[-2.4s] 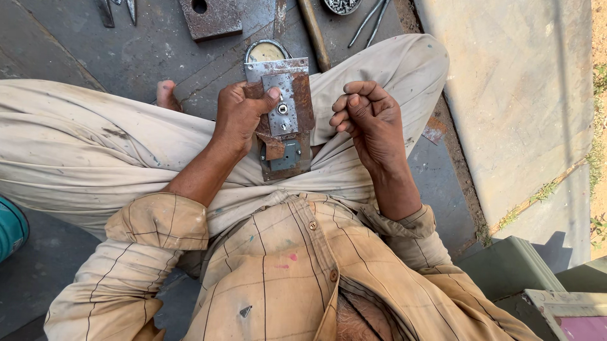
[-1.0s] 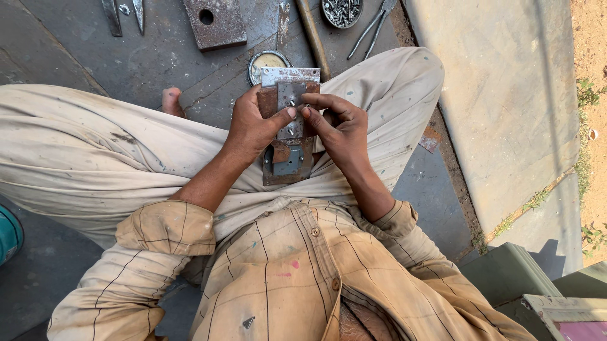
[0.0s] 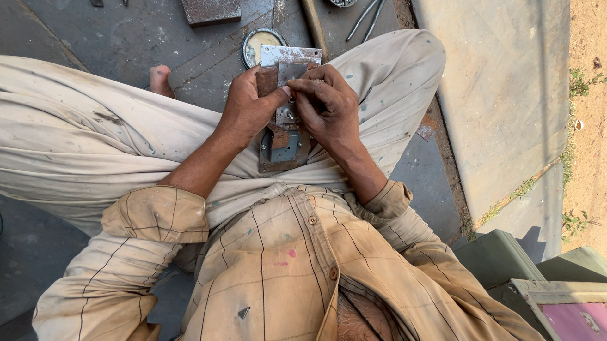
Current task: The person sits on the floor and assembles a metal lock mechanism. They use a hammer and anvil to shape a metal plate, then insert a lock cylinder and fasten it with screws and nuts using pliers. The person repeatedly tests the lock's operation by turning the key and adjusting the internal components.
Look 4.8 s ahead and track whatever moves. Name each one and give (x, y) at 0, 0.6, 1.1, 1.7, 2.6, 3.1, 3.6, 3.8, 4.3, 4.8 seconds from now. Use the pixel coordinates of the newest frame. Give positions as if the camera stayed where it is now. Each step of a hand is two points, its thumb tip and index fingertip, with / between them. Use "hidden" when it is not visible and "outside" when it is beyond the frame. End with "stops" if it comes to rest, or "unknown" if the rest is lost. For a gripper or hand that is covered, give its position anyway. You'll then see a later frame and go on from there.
left hand: (287, 90)/(286, 78) (282, 83)/(285, 79) (284, 85)/(286, 76) (290, 105)/(285, 76) (290, 105)/(285, 76) (286, 102)/(284, 77) (286, 105)/(284, 83) (284, 98)/(283, 77) (279, 95)/(279, 80) (273, 98)/(276, 81)
right hand: (297, 93)/(293, 80) (293, 93)/(298, 79) (299, 91)/(299, 78) (302, 92)/(308, 94) (299, 110)/(283, 95) (297, 93)/(296, 81) (292, 96)/(298, 86) (288, 89)/(299, 75) (289, 97)/(300, 96) (304, 100)/(314, 76)

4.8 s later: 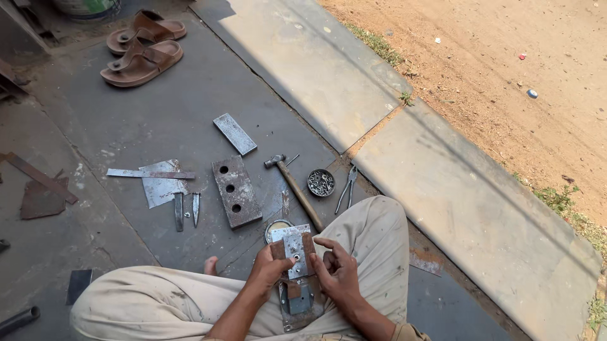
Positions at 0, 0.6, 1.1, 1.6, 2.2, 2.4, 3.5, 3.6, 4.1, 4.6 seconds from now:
metal lock mechanism with rusty plate: (297, 275) (302, 271) (296, 272) (303, 276) (305, 273) (308, 258) (295, 262) (283, 263) (250, 258) (255, 266)
left hand: (291, 265)/(293, 252) (295, 264)/(294, 250) (298, 256)/(296, 247) (302, 264)/(296, 244) (310, 271)/(294, 245) (318, 267)/(301, 245) (306, 273)/(294, 246) (289, 268)/(285, 257) (247, 257)/(248, 245) (249, 263)/(251, 249)
right hand: (312, 258)/(316, 241) (406, 203)/(359, 189) (301, 251)/(306, 238) (306, 254)/(316, 248) (307, 253)/(319, 247) (304, 244)/(319, 246) (298, 249)/(299, 239) (287, 255)/(291, 246) (335, 247)/(334, 219) (321, 251)/(314, 243)

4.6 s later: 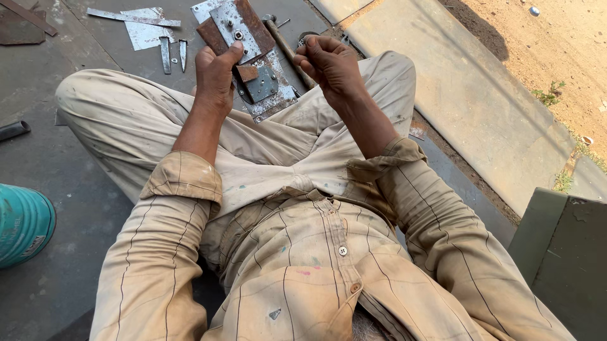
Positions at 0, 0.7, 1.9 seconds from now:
metal lock mechanism with rusty plate: (245, 57) (251, 63) (259, 76)
left hand: (239, 45)/(241, 39) (252, 47)/(251, 43) (259, 66)/(257, 61)
right hand: (311, 40)/(304, 41) (260, 55)/(252, 47) (266, 78)/(265, 68)

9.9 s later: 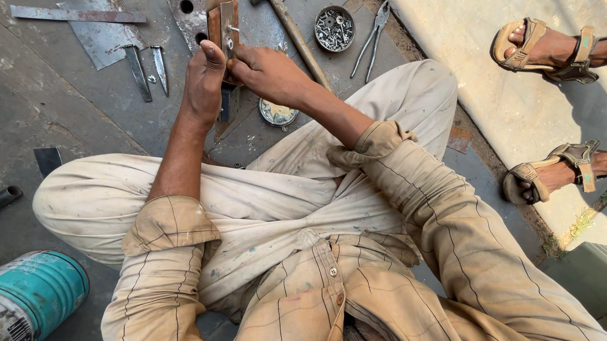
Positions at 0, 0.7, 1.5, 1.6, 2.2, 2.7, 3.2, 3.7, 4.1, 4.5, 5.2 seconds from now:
metal lock mechanism with rusty plate: (226, 52) (218, 55) (187, 12) (191, 14) (203, 22) (209, 37) (212, 37) (215, 39) (215, 38) (217, 41) (216, 46)
steel pliers: (373, 38) (373, 38) (368, 15) (353, 17) (232, 50) (243, 62) (228, 67) (246, 32) (256, 39) (253, 31) (254, 43)
left hand: (207, 44)/(232, 65) (210, 47)/(215, 39) (203, 41)/(192, 13) (205, 42)/(193, 12) (211, 42)/(203, 16) (215, 50)/(212, 46) (213, 54)/(213, 41) (215, 58)/(214, 42) (217, 60)/(213, 38) (220, 58)/(218, 46) (217, 63)/(214, 47)
right hand: (235, 59)/(242, 70) (264, 61)/(262, 68) (372, 18)/(367, 19) (354, 29)/(349, 24) (264, 77)/(259, 47) (282, 85)/(274, 66) (268, 78)/(262, 67) (282, 49)/(277, 22) (286, 48)/(279, 43) (290, 48)/(283, 17) (282, 56)/(285, 48)

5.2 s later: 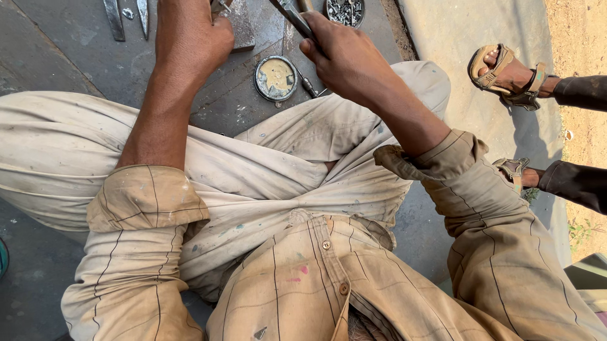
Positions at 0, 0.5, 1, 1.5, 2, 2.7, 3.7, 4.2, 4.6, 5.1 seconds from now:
metal lock mechanism with rusty plate: (219, 6) (220, 12) (216, 6) outside outside outside (256, 6) (250, 26) (240, 5) (269, 17)
steel pliers: (297, 21) (289, 42) (268, 38) (275, 54) (396, 1) (407, 11) stops
left hand: (217, 25)/(217, 7) (217, 26)/(215, 15) (210, 23)/(212, 27) (216, 20)/(216, 27) outside outside outside outside/(260, 2) outside (264, 39)/(229, 10)
right hand: (300, 38)/(301, 29) (297, 33)/(279, 44) (281, 58)/(283, 33) (283, 47)/(256, 69) outside (236, 34)/outside (246, 57)/(260, 28) (256, 63)/(265, 35) (256, 44)/(280, 8) (269, 59)/(282, 30)

